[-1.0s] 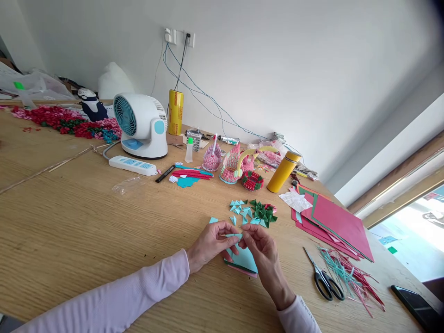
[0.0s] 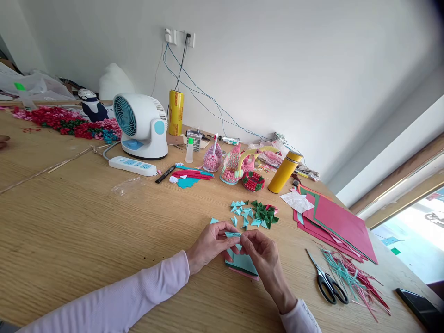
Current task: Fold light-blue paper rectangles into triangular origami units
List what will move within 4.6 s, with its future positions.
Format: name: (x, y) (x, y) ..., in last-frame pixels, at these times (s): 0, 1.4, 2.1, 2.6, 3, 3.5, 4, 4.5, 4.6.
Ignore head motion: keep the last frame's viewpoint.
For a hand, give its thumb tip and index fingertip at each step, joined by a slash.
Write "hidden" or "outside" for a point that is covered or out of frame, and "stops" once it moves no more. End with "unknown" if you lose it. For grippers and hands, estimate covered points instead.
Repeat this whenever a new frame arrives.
left hand: (242, 240)/(239, 236) (243, 241)/(240, 240) (241, 240)/(238, 239) (243, 239)/(239, 241) (247, 247)/(243, 249) (241, 234)/(241, 247) (241, 235)/(235, 241) stops
right hand: (242, 237)/(239, 243) (243, 240)/(239, 240) (243, 238)/(243, 236) (242, 237)/(240, 240) (241, 240)/(237, 244) (241, 244)/(234, 245) (242, 241)/(241, 249) stops

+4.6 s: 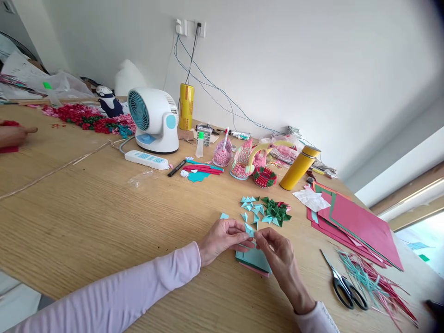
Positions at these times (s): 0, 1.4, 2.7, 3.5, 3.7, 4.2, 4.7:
left hand: (253, 237)/(250, 235) (253, 234)/(252, 236) (249, 238)/(256, 235) (252, 237)/(259, 237) (253, 235)/(260, 239) (254, 239)/(261, 240) (251, 233)/(252, 231)
right hand: (256, 234)/(255, 245) (252, 237)/(250, 241) (254, 238)/(249, 238) (255, 236)/(250, 235) (256, 234)/(250, 236) (254, 234)/(250, 233) (253, 236)/(255, 225)

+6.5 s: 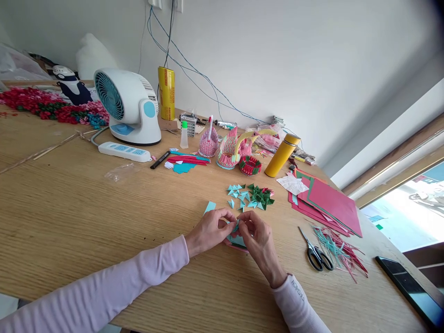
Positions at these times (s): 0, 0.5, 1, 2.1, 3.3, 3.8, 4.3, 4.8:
left hand: (241, 225)/(237, 226) (239, 216)/(234, 216) (237, 214)/(238, 217) (242, 221)/(239, 226) (240, 226)/(236, 225) (240, 223)/(236, 224) (241, 227)/(237, 224) (240, 223)/(236, 224)

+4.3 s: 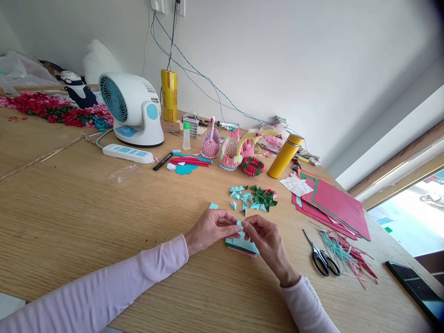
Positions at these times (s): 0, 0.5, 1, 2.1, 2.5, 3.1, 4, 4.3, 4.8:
light-blue paper rectangle: (214, 206) (214, 206) (214, 206) (214, 206) (214, 206) (239, 216) (248, 217) (250, 216) (245, 215)
left hand: (243, 229)/(239, 226) (242, 226)/(238, 227) (242, 230)/(239, 230) (240, 228)/(237, 232) (217, 196)/(215, 200) (242, 209)/(236, 215) (247, 224)/(243, 232) (247, 226)/(241, 234) (244, 217)/(240, 222)
right hand: (243, 223)/(242, 230) (244, 223)/(243, 230) (243, 224)/(242, 230) (241, 230)/(241, 238) (262, 212)/(255, 215) (251, 217)/(245, 208) (247, 220)/(246, 211) (256, 213)/(252, 222) (246, 218)/(244, 223)

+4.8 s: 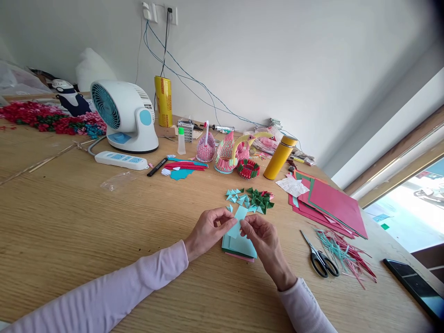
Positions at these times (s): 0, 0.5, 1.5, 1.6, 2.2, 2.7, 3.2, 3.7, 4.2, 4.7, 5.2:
light-blue paper rectangle: (239, 219) (237, 226) (236, 221) (236, 221) (234, 221) (236, 226) (237, 227) (237, 227) (233, 227) (233, 230) (235, 224)
right hand: (241, 222)/(240, 227) (244, 224)/(241, 223) (242, 226)/(241, 225) (241, 227)/(240, 227) (241, 227)/(239, 228) (242, 226)/(240, 230) (242, 225)/(240, 229) (242, 223)/(240, 230) (244, 220)/(237, 218) (243, 221)/(239, 219) (240, 226)/(239, 226)

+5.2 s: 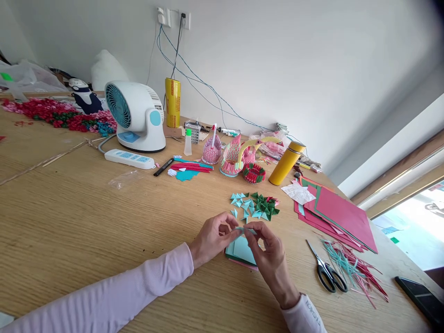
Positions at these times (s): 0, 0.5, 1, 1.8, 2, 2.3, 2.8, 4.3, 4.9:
light-blue paper rectangle: (243, 230) (234, 220) (238, 221) (242, 219) (243, 220) (245, 224) (245, 235) (245, 238) (244, 240)
left hand: (245, 231)/(236, 228) (241, 221)/(236, 233) (243, 226)/(241, 238) (244, 230)/(240, 230) (244, 229)/(241, 231) (245, 233)/(243, 233) (245, 232)/(243, 237) (245, 235)/(242, 235) (245, 233)/(243, 233)
right hand: (246, 232)/(245, 232) (246, 237)/(238, 235) (246, 231)/(245, 234) (244, 230)/(247, 232) (244, 231)/(246, 233) (249, 229)/(247, 229) (248, 235)/(246, 236) (247, 235)/(248, 241) (247, 236)/(245, 240)

